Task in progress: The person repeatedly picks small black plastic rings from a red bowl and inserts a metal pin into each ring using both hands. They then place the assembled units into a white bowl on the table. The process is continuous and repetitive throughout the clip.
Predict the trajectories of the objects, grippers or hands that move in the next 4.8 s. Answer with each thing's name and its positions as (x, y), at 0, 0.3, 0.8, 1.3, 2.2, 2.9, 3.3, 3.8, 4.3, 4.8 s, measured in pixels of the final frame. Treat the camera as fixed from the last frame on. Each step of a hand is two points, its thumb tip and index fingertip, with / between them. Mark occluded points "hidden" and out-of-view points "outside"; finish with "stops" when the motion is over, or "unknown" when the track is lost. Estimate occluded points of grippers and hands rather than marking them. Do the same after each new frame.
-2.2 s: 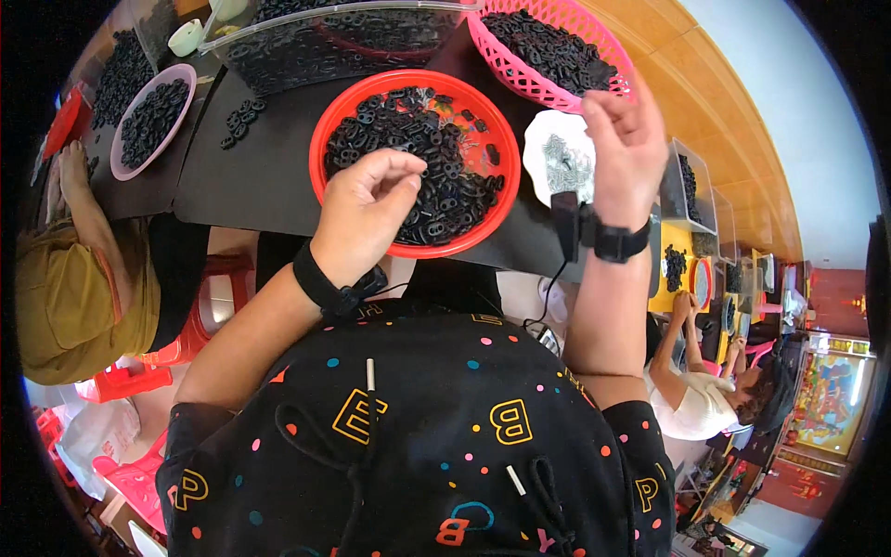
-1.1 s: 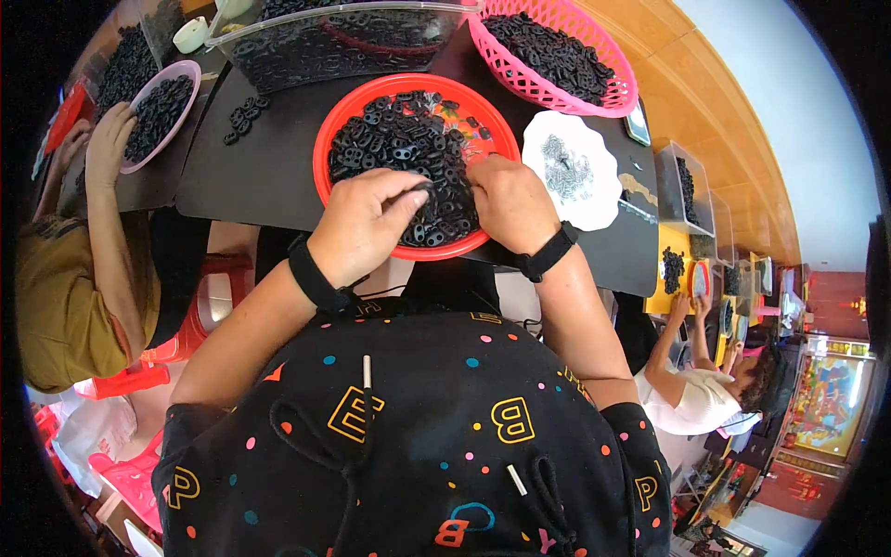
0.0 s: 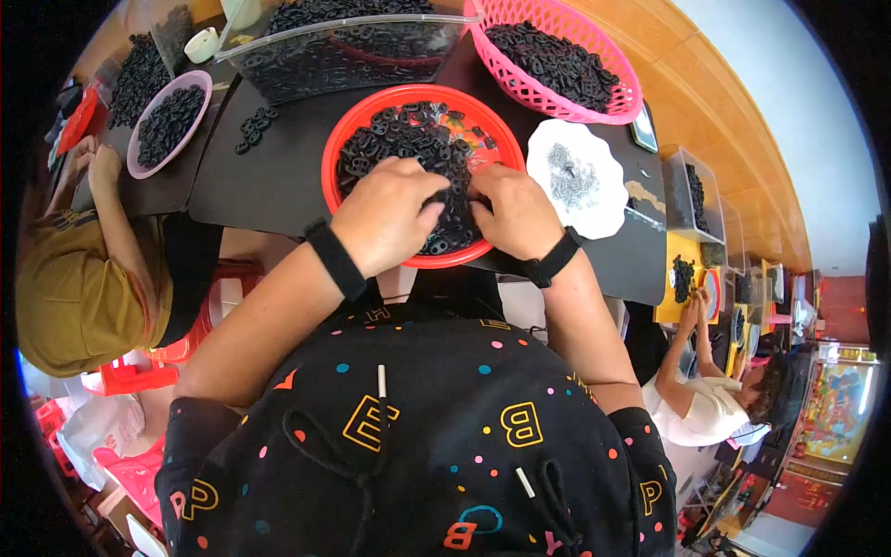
small black plastic piece: (398, 179) (407, 186) (423, 198) (400, 179) (404, 170) hidden hidden (402, 176) (427, 186) (430, 188)
thin metal pin: hidden hidden hidden hidden (464, 189) (474, 177) (473, 179) (473, 175) (441, 189) (437, 194)
left hand: (432, 206)/(440, 184) (430, 216)/(435, 201) (422, 203)/(422, 195) (396, 192)/(407, 175) (395, 172)/(403, 163) (428, 195)/(430, 186) (432, 188)/(428, 182) (391, 179)/(401, 163) (415, 182)/(421, 184) (428, 195)/(434, 199)
right hand: (483, 203)/(482, 195) (492, 203)/(483, 193) (496, 195)/(493, 190) (484, 189)/(485, 187) (469, 190)/(468, 193) (484, 186)/(480, 181) (480, 189)/(476, 188) (479, 186)/(479, 186) (452, 194)/(448, 192) (447, 195)/(444, 193)

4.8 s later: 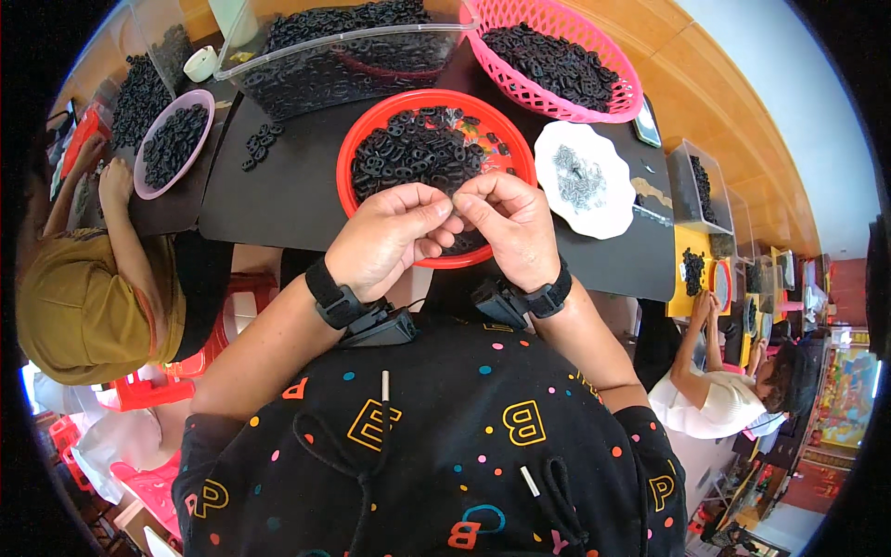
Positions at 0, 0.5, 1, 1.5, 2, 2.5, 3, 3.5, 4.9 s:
small black plastic piece: (446, 195) (449, 197) (451, 205) (449, 196) (446, 195) (455, 204) (463, 212) (453, 213) (474, 186)
thin metal pin: (452, 201) (455, 199) (454, 203) (453, 196) (448, 195) (455, 204) (466, 212) (455, 202) (470, 179)
left hand: (444, 202)/(450, 205) (435, 196)/(441, 195) (442, 201)/(446, 203) (438, 196)/(442, 198) (437, 203)/(433, 199) (433, 217)/(437, 208) (446, 204)/(449, 206) (442, 205)/(445, 213) (424, 180)/(421, 169)
right hand: (462, 201)/(460, 199) (469, 198)/(460, 197) (462, 202)/(460, 206) (465, 197)/(462, 195) (470, 209)/(462, 199) (453, 217)/(450, 192) (463, 223)/(460, 198) (459, 222)/(460, 210) (480, 191)/(478, 192)

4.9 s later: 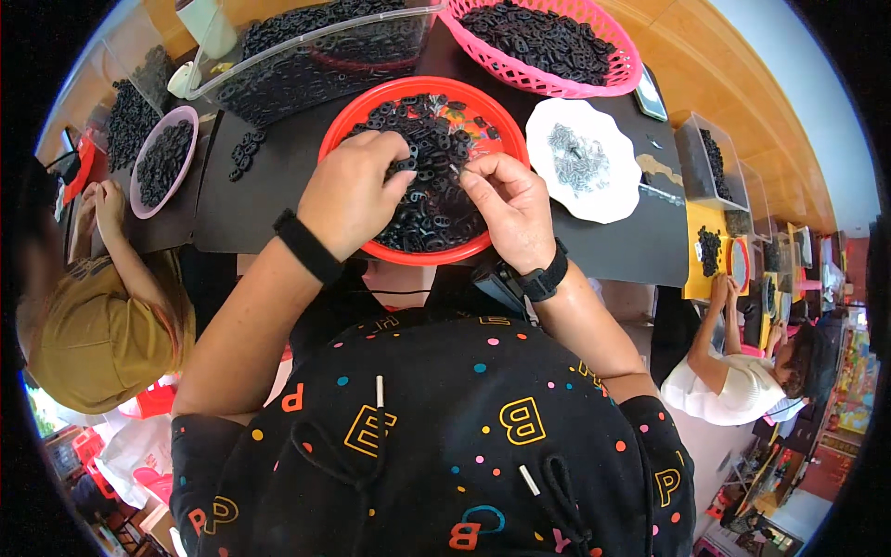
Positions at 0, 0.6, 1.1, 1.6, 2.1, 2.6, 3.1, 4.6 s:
small black plastic piece: (459, 175) (442, 195) (442, 200) hidden hidden hidden hidden hidden
thin metal pin: (454, 168) (436, 188) (436, 194) (437, 206) hidden hidden hidden hidden
black plastic oval ring: (402, 164) (415, 180) (425, 192) (431, 204) (432, 200) (437, 191) (438, 195) (436, 223)
left hand: (405, 174)/(401, 162) (399, 177)/(413, 175) (406, 189)/(420, 185) (420, 190)/(427, 199) (420, 187)/(424, 190) (423, 185)/(431, 181) (424, 188)/(431, 188) (427, 207)/(427, 214)
right hand: (465, 180)/(465, 182) (447, 199)/(447, 199) (447, 205)/(447, 205) (443, 212)/(441, 211) (445, 204)/(440, 203) (444, 211)/(448, 184) (439, 213)/(448, 190) (441, 239)/(441, 208)

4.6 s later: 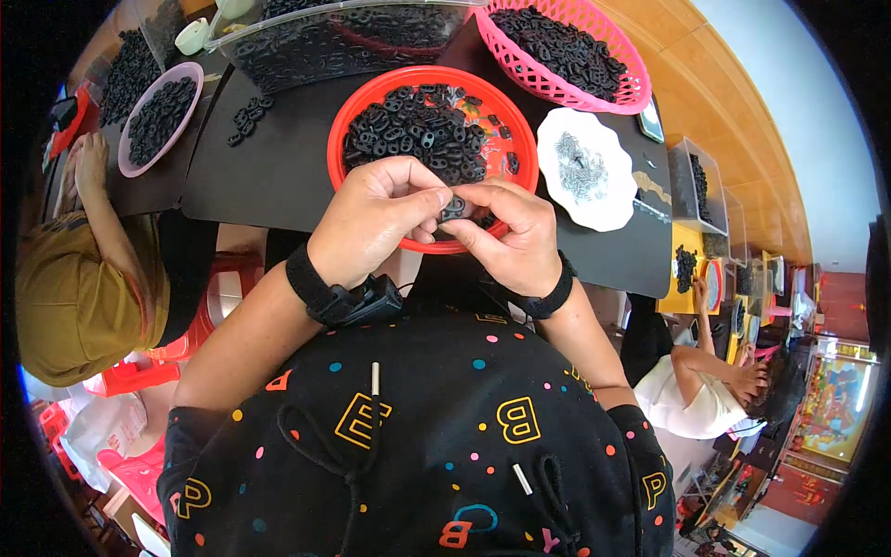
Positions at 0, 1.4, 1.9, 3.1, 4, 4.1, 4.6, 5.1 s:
black plastic oval ring: (451, 210) (450, 223) (451, 213) (464, 198) hidden hidden hidden hidden
small black plastic piece: hidden hidden hidden (405, 168) (412, 176) (413, 176) (416, 179) (457, 188)
left hand: (445, 193)/(444, 200) (442, 210)/(437, 220) (438, 198)/(437, 205) (406, 176)/(400, 178) (407, 188)/(417, 169) (408, 191)/(418, 169) (414, 192)/(419, 172) (453, 199)/(454, 180)
right hand: (452, 227)/(457, 196) (444, 235)/(453, 218) (445, 227)/(452, 212) (465, 207)/(468, 197) (473, 199)/(473, 190) (472, 200)/(473, 192) (477, 192)/(473, 189) (470, 180)/(469, 170)

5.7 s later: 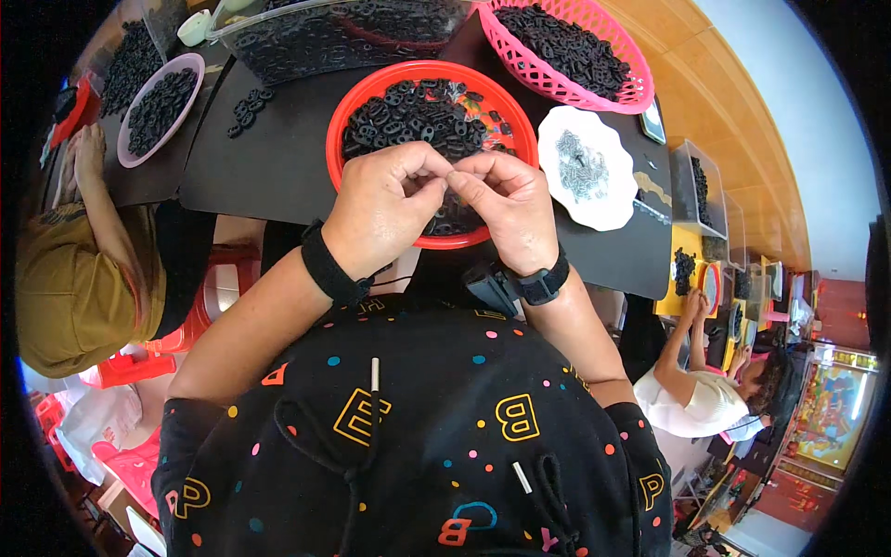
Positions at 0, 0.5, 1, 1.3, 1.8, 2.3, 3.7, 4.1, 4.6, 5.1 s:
small black plastic piece: hidden hidden hidden hidden hidden (447, 183) (424, 175) (433, 174) (441, 179) (444, 182)
thin metal pin: hidden hidden hidden hidden (465, 185) (465, 188) (431, 174) (438, 173) (447, 175) (449, 177)
black plastic oval ring: hidden hidden hidden hidden hidden hidden hidden (478, 156) (486, 167) (471, 174)
left hand: (443, 182)/(445, 178) (434, 223)/(437, 204) (405, 165)/(403, 143) (404, 166)/(404, 145) (416, 202)/(415, 197) (441, 168)/(449, 172) (419, 165)/(423, 168) (432, 176)/(439, 162) (437, 177)/(446, 170) (438, 181)/(447, 174)
right hand: (456, 180)/(455, 177) (510, 163)/(505, 164) (502, 183)/(496, 186) (457, 223)/(461, 219) (482, 188)/(480, 190) (478, 181)/(475, 182) (509, 161)/(507, 156) (483, 168)/(485, 150) (483, 175)/(483, 165) (477, 181)/(464, 164)

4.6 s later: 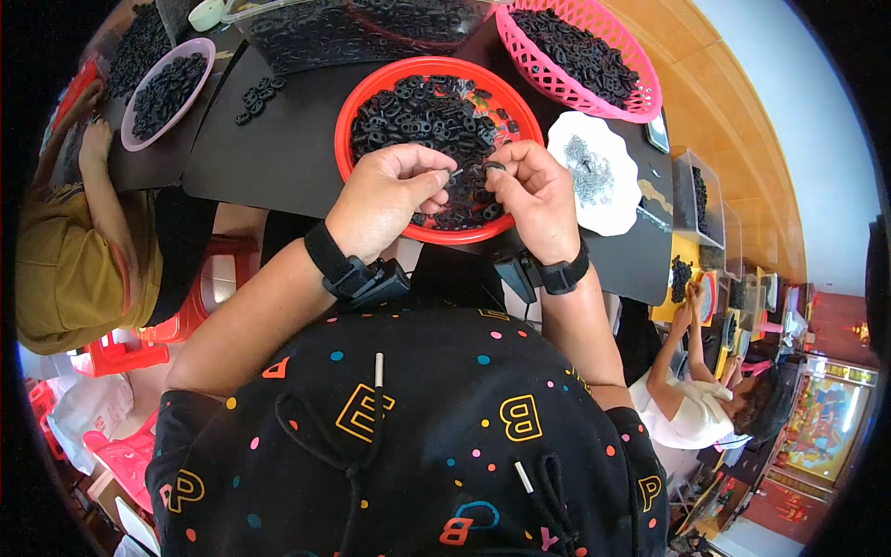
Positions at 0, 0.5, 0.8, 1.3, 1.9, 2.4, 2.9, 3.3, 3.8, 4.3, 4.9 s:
black plastic oval ring: (494, 166) (480, 172) (474, 179) (476, 174) (477, 177) (471, 179) (466, 179) (465, 179) (464, 168) (469, 182) (470, 184)
right hand: (491, 173)/(491, 164) (486, 179)/(473, 162) (487, 176)/(474, 167) (483, 179)/(467, 166) (480, 185)/(469, 164) (478, 187)/(473, 171) (478, 181)/(469, 168) (476, 179)/(467, 166) (459, 194)/(466, 159) (466, 199)/(473, 163) (465, 203)/(474, 169)

